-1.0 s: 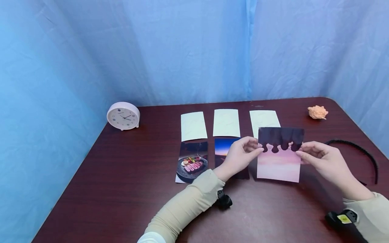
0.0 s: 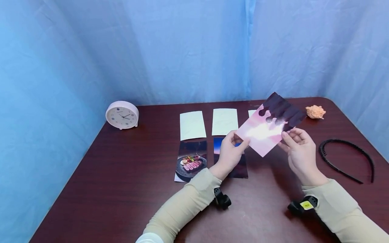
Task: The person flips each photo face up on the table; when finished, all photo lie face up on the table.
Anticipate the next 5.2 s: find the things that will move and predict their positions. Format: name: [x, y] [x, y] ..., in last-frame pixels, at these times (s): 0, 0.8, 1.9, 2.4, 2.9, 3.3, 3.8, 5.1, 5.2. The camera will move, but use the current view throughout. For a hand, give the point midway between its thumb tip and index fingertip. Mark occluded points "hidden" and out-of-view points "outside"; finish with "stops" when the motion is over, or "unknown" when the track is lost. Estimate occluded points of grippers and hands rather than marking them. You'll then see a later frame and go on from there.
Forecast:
pink sunset silhouette photo: [270, 124] [264, 123] [255, 155] [249, 160] [249, 162] [250, 159] [253, 153] [262, 145] [264, 147]
left hand: [250, 137] [244, 133] [238, 143] [238, 140] [241, 138] [236, 129] [233, 133] [247, 143] [249, 144]
right hand: [287, 131] [282, 133] [284, 137] [265, 151] [262, 158] [264, 156] [271, 153] [280, 146] [283, 147]

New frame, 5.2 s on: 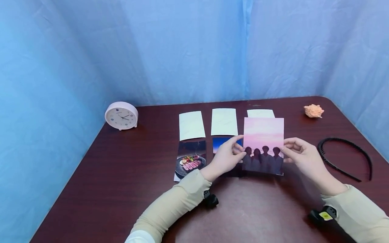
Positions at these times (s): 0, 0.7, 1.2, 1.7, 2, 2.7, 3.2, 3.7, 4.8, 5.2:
pink sunset silhouette photo: [263, 146] [270, 154] [272, 159] [274, 160] [273, 160] [273, 161] [272, 161] [263, 161] stops
left hand: [248, 143] [255, 152] [259, 166] [259, 168] [259, 169] [260, 167] [254, 157] [239, 147] [222, 119] [220, 122]
right hand: [281, 146] [284, 152] [285, 160] [286, 162] [286, 162] [287, 161] [283, 158] [269, 149] [240, 119] [236, 122]

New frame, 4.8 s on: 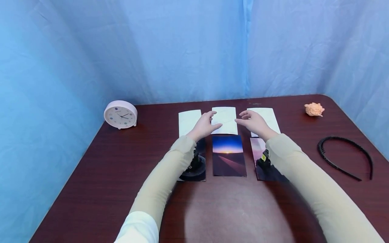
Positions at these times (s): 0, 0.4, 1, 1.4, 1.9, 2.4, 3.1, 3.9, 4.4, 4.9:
business group photo: [224, 121] [224, 121] [224, 121] [224, 121] [224, 120] [224, 120] [227, 119] [224, 110] [223, 108] [224, 105]
left hand: [222, 118] [220, 121] [221, 124] [220, 124] [222, 126] [222, 126] [223, 119] [210, 102] [206, 109] [207, 115]
right hand: [240, 118] [236, 121] [234, 124] [234, 124] [233, 127] [233, 128] [237, 125] [237, 112] stops

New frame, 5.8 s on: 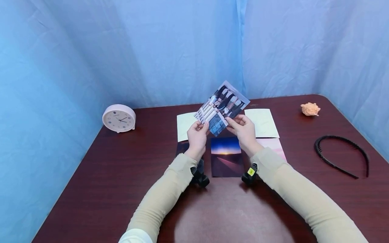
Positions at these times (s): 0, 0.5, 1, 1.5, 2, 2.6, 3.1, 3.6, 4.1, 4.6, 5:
business group photo: [222, 109] [223, 118] [223, 130] [218, 137] [219, 123] [215, 117] [212, 118] [213, 125] [212, 129] [213, 131] [216, 124]
left hand: [210, 122] [208, 128] [206, 132] [201, 133] [193, 122] [206, 125] [206, 126] [205, 129] [202, 131] [203, 132] [205, 132]
right hand: [232, 118] [245, 115] [244, 118] [240, 131] [238, 126] [232, 125] [230, 128] [237, 125] [232, 133] [229, 137] [231, 132]

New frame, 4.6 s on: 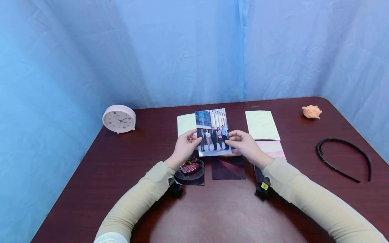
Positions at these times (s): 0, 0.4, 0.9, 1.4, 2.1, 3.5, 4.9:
business group photo: [213, 132] [216, 126] [214, 119] [220, 115] [222, 120] [225, 124] [223, 119]
left hand: [203, 133] [205, 133] [206, 129] [212, 125] [214, 129] [214, 132] [240, 122]
right hand: [229, 138] [232, 134] [232, 130] [237, 124] [238, 128] [242, 129] [275, 124]

